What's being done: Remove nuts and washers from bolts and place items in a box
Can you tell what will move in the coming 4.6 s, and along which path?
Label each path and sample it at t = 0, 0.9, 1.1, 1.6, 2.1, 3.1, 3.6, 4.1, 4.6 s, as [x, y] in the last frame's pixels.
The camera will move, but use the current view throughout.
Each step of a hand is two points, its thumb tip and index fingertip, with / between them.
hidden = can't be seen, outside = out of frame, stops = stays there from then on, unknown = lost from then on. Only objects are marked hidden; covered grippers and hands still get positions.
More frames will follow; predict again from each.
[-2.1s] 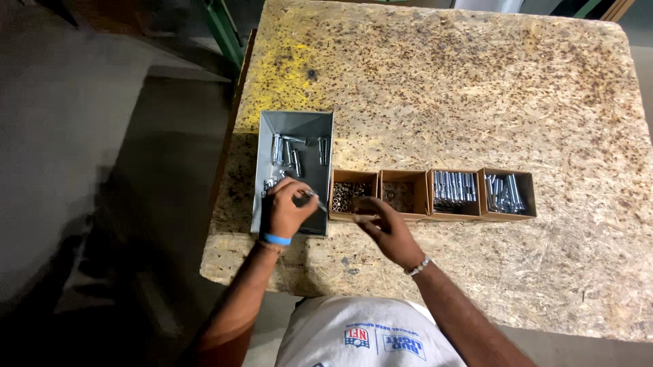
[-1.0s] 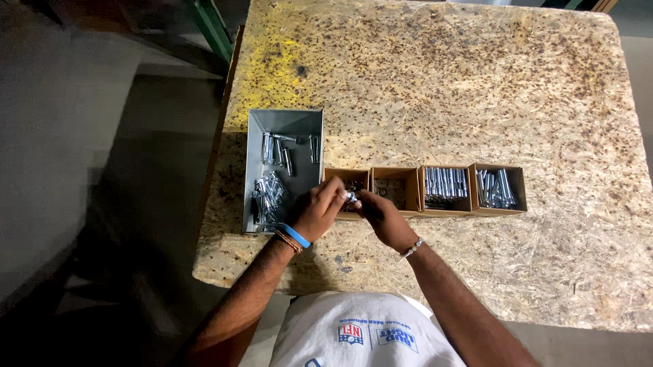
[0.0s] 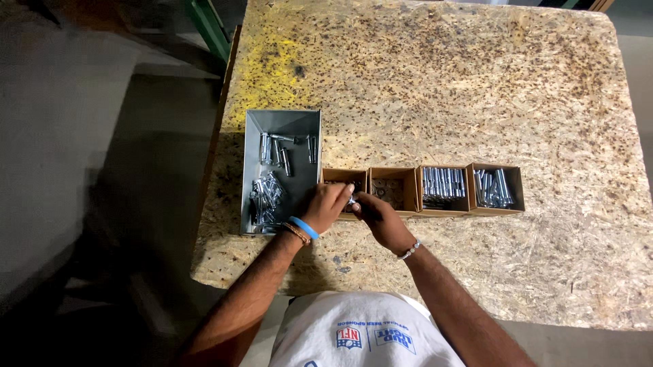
silver bolt: [353, 202] [406, 195] [405, 201] [428, 235] [506, 199] hidden hidden hidden hidden
silver bolt: hidden hidden hidden hidden hidden hidden [315, 211] [350, 212] [358, 205]
left hand: [352, 183]/[339, 204] [340, 193]/[333, 184] [362, 212]/[359, 198] [400, 222]/[397, 228] [415, 209]/[416, 203] [279, 195]/[278, 189] [312, 209]/[309, 205] [344, 213]/[350, 205] [352, 205]/[355, 204]
right hand: [349, 204]/[344, 204] [398, 200]/[399, 195] [401, 212]/[410, 208] [429, 251]/[427, 237] [500, 195]/[503, 191] [376, 220]/[369, 206] [347, 227]/[349, 202] [352, 216]/[348, 224] [363, 209]/[349, 201]

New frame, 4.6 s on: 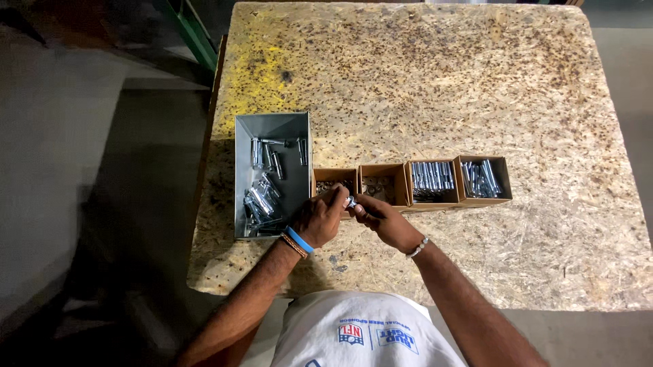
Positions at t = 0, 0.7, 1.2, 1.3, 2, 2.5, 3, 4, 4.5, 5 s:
silver bolt: [351, 202] [352, 198] [350, 196] [350, 197] [349, 198] [355, 201] [403, 214] [501, 189] hidden hidden
left hand: [345, 202]/[348, 201] [349, 189]/[343, 197] [343, 192]/[346, 187] [343, 187]/[339, 203] [344, 189]/[342, 194] [354, 195]/[356, 194] [395, 205]/[399, 191] [407, 206]/[405, 200] [286, 194]/[285, 200] [266, 197]/[266, 193]
right hand: [355, 206]/[342, 199] [350, 199]/[346, 196] [351, 199]/[346, 198] [349, 200]/[345, 199] [347, 198]/[343, 197] [354, 204]/[352, 198] [406, 225]/[400, 212] [494, 198]/[500, 192] [488, 177]/[480, 174] [397, 204]/[393, 195]

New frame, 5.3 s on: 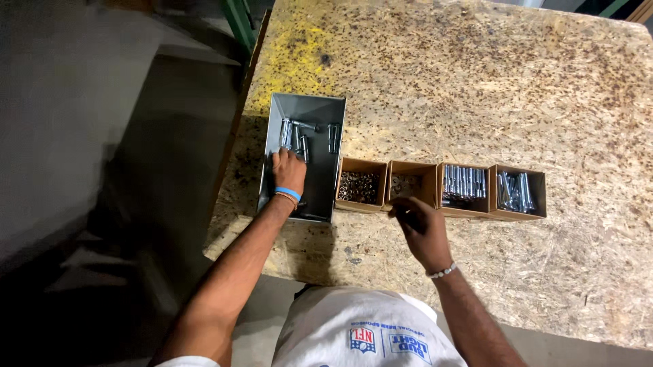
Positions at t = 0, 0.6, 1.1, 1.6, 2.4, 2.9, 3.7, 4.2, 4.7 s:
silver bolt: hidden [368, 185] [382, 189] [381, 182] [375, 187] [372, 188] [400, 198] [445, 225] [473, 223]
left hand: [296, 162]/[298, 162] [375, 189]/[371, 178] [380, 169]/[368, 186] [370, 170]/[365, 184] [373, 163]/[353, 189] [374, 166]/[359, 193] [399, 202]/[401, 189] [432, 230]/[429, 223] [452, 209]/[451, 211]
right hand: [395, 214]/[389, 201] [374, 195]/[364, 199] [383, 190]/[379, 196] [387, 181]/[383, 190] [380, 190]/[376, 187] [378, 193]/[374, 189] [400, 201]/[397, 194] [442, 228]/[436, 217] [479, 230]/[471, 221]

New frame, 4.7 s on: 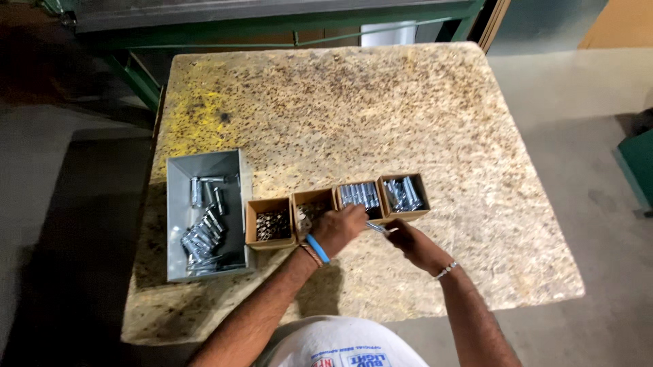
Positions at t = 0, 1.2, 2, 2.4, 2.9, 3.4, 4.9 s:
silver bolt: hidden hidden [286, 224] [292, 233] [288, 232] [285, 232] [330, 215]
left hand: [359, 221]/[358, 223] [226, 214]/[226, 220] [281, 243]/[281, 248] [284, 235]/[289, 229] [281, 224]/[282, 235] [282, 231]/[280, 233] [283, 228]/[276, 223]
right hand: [384, 233]/[378, 227] [365, 219]/[361, 208] [286, 225]/[284, 222] [292, 240]/[287, 246] [287, 235]/[287, 242] [284, 236]/[284, 242] [325, 228]/[333, 224]

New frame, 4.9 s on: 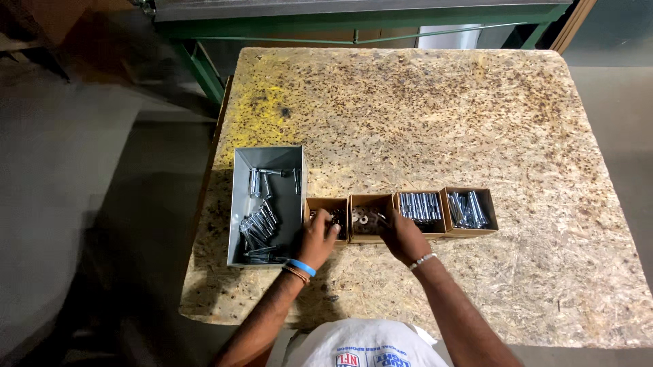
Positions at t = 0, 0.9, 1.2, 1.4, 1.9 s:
silver bolt: [383, 218] [475, 221] hidden hidden hidden
left hand: [337, 226]/[330, 220] [412, 233]/[403, 224] [348, 229]/[340, 239] [281, 222]/[276, 228] [281, 181]/[283, 176]
right hand: [377, 231]/[385, 227] [469, 225]/[471, 215] [458, 204]/[454, 197] [451, 204]/[452, 194] [385, 242]/[382, 232]

